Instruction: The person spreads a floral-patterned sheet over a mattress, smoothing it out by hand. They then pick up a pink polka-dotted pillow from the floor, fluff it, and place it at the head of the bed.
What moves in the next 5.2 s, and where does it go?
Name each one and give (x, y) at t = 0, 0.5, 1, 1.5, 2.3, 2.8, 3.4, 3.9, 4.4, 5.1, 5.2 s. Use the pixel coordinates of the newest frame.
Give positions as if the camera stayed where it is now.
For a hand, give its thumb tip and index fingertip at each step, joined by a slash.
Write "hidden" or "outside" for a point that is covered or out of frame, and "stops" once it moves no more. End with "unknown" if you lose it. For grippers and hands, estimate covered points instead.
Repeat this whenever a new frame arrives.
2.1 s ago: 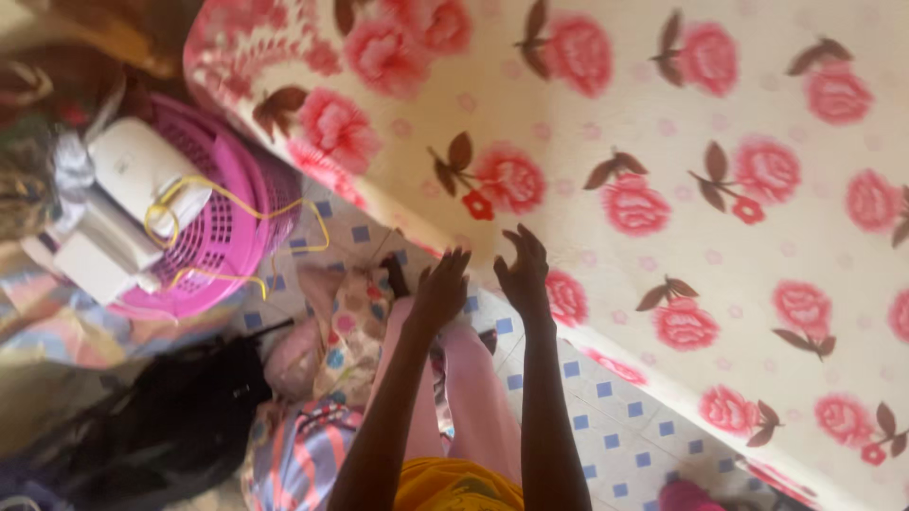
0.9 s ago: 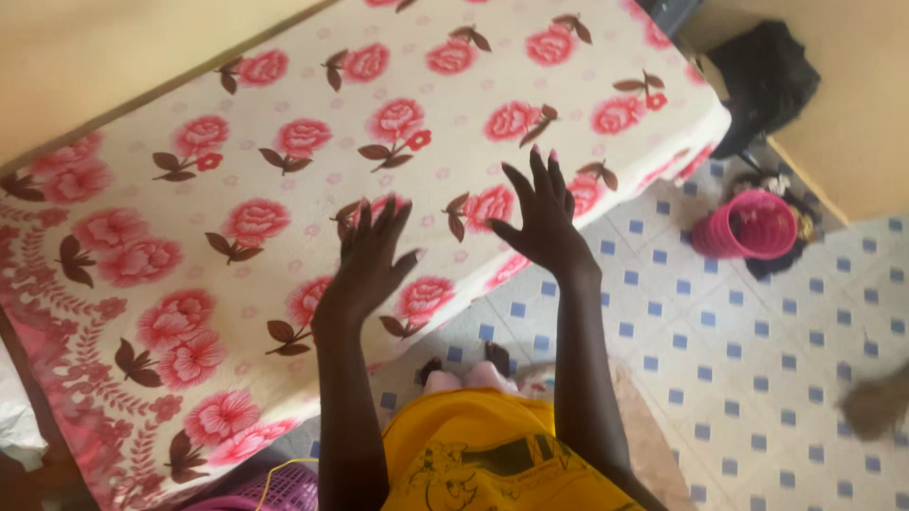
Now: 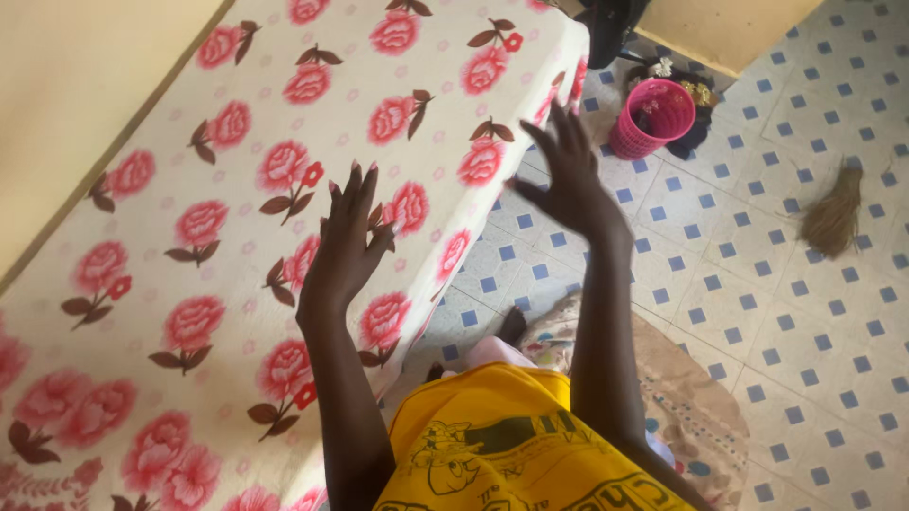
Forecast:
left hand: (393, 233)/(372, 172) (509, 158)/(493, 102) (598, 125)/(603, 73) (659, 102)/(673, 64) (690, 112)/(715, 84) (717, 139)/(745, 110) (717, 166)/(748, 136) (724, 153)/(757, 133) (777, 146)/(822, 117) (720, 111)/(739, 102) (704, 93)/(725, 84)
right hand: (514, 185)/(529, 121) (709, 133)/(758, 89) (757, 179)/(813, 150) (757, 204)/(824, 188) (771, 223)/(841, 210) (826, 252)/(893, 245) (875, 262)/outside (861, 264)/outside (822, 237)/(897, 217) (812, 203)/outside (800, 196)/outside

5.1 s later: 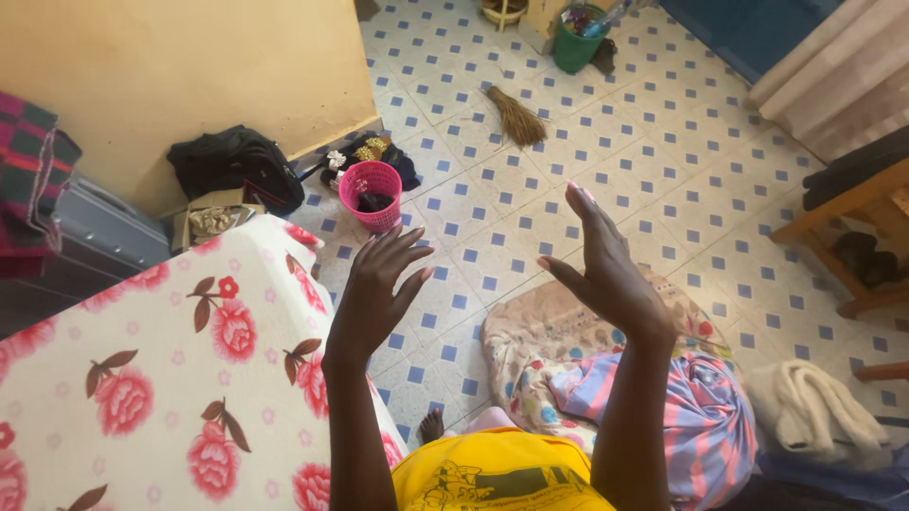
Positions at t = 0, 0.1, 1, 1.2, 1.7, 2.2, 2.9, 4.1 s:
left hand: (429, 272)/(429, 250) (407, 275)/(409, 253) (416, 263)/(418, 239) (475, 247)/(478, 223) (580, 248)/(586, 230) (653, 283)/(662, 269) (686, 348)/(718, 336) (698, 350)/(731, 355)
right hand: (541, 263)/(573, 190) (531, 266)/(562, 191) (591, 280)/(608, 224) (660, 266)/(685, 218) (749, 284)/(780, 256) (729, 352)/(753, 332) (702, 375)/(730, 362) (673, 419)/(736, 446)

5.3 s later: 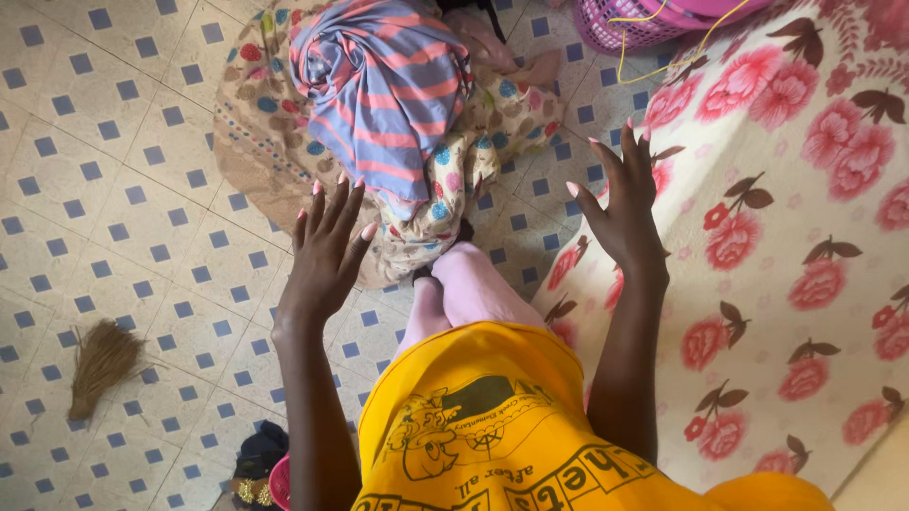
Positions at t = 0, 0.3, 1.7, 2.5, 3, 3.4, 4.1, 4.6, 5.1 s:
pink polka-dotted pillow: (486, 43) (486, 43) (472, 48) (454, 28) outside (396, 7) (240, 196) (203, 243) (173, 287)
left hand: (374, 227)/(360, 181) (387, 230)/(370, 188) (493, 91)/(485, 80) (489, 112)/(479, 99) (417, 184)/(405, 168) (457, 211)/(375, 144) (227, 249)/(172, 247) (64, 432)/(2, 431) outside
right hand: (571, 186)/(594, 142) (558, 192)/(575, 152) (480, 84)/(499, 80) (471, 93)/(479, 92) (445, 24)/(464, 33) outside (68, 26)/(70, 35) (215, 80)/(145, 16) (81, 62)/(95, 71)

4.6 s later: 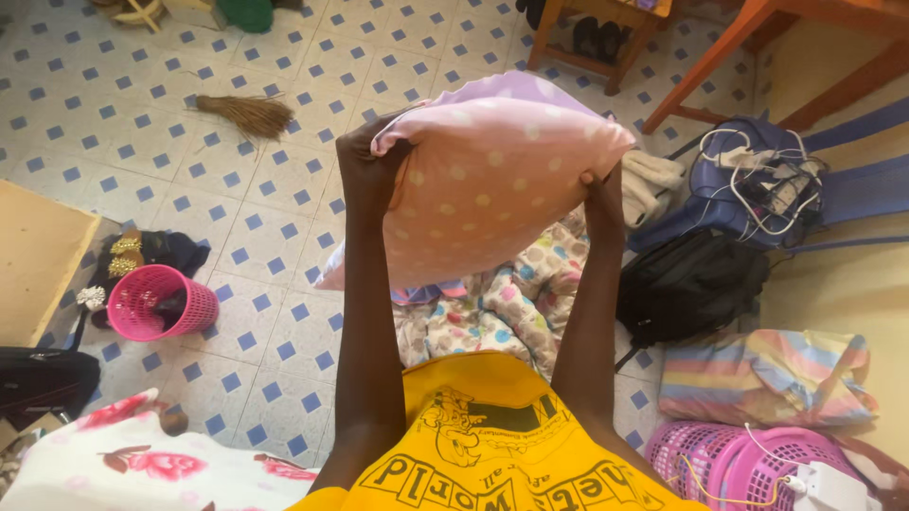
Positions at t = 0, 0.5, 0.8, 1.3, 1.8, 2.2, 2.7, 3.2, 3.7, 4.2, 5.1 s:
pink polka-dotted pillow: (486, 182) (468, 172) (488, 193) (484, 204) (455, 188) (465, 159) (530, 133) (594, 168) (527, 177) (543, 183) (644, 153)
left hand: (414, 134)/(414, 107) (369, 123)/(346, 86) (489, 181)/(452, 107) (522, 158)/(509, 139) (525, 146)/(512, 125) (473, 104)/(431, 60) (444, 189)/(404, 148) (490, 118)/(474, 137) (517, 117)/(491, 129) (534, 125)/(509, 131) (560, 185)/(523, 71)
right hand: (590, 176)/(597, 138) (603, 125)/(591, 128) (525, 119)/(533, 137) (570, 128)/(572, 135) (535, 217)/(550, 179) (540, 177)/(551, 167) (642, 156)/(656, 145) (746, 177)/(731, 155) (606, 223)/(579, 203) (569, 223)/(553, 206) (595, 196)/(585, 177)

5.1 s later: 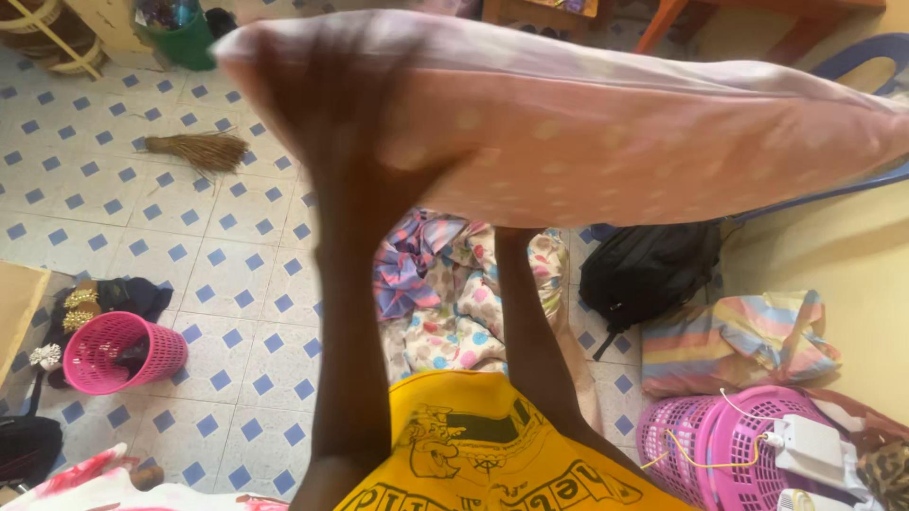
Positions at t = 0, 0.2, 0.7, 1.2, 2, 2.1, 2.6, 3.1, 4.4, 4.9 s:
pink polka-dotted pillow: (568, 128) (583, 115) (530, 100) (524, 92) (566, 73) (586, 68) (631, 64) (621, 98) (616, 294) outside
left hand: (478, 155)/(412, 42) (383, 130)/(230, 43) (397, 51)/(373, 39) (340, 73)/(329, 68) (374, 81)/(240, 59) (416, 63)/(293, 20) outside outside (670, 298)/(666, 278) outside
right hand: (540, 181)/(529, 165) (558, 172)/(548, 155) (556, 173)/(547, 156) (568, 165)/(562, 147) (594, 155)/(590, 137) (598, 156)/(594, 138) (624, 168)/(622, 151) (631, 181)/(628, 164) (699, 363)/(813, 392) outside

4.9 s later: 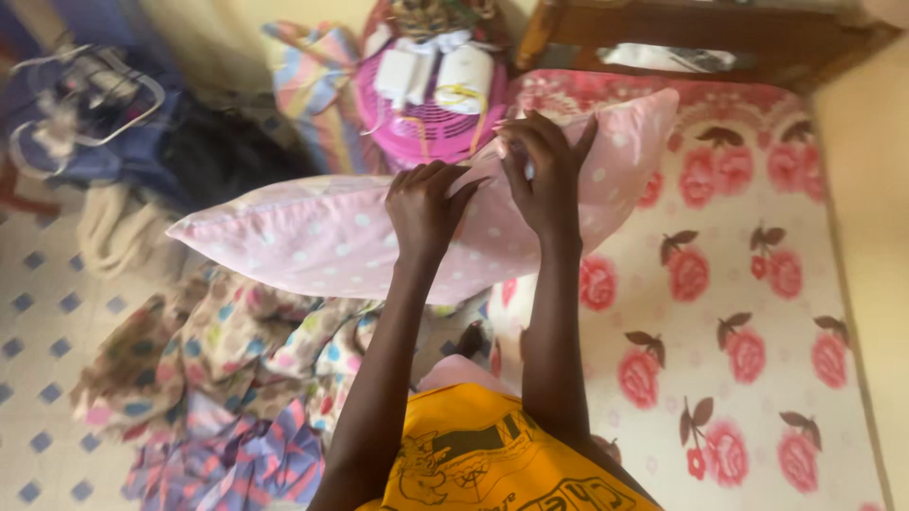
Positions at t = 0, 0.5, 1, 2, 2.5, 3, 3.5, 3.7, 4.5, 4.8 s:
pink polka-dotted pillow: (433, 220) (601, 168) (672, 129) (696, 61) (667, 89) (667, 99) (660, 119) (662, 120) (652, 119) (638, 126)
left hand: (483, 183)/(463, 173) (634, 151)/(623, 139) (706, 112)/(693, 105) (709, 26)/(712, 11) (688, 33)/(698, 19) (709, 27)/(717, 23) (684, 64)/(700, 55) (661, 91)/(684, 72) (612, 82)/(618, 63) (573, 96)/(553, 82)
right hand: (500, 148)/(499, 134) (748, 142)/(748, 135) (814, 173)/(809, 170) (658, 167)/(656, 164) (664, 156)/(642, 156) (680, 181)/(667, 188) (671, 183)/(677, 186) (677, 185)/(684, 193) (598, 194)/(590, 203) (592, 187)/(586, 197)

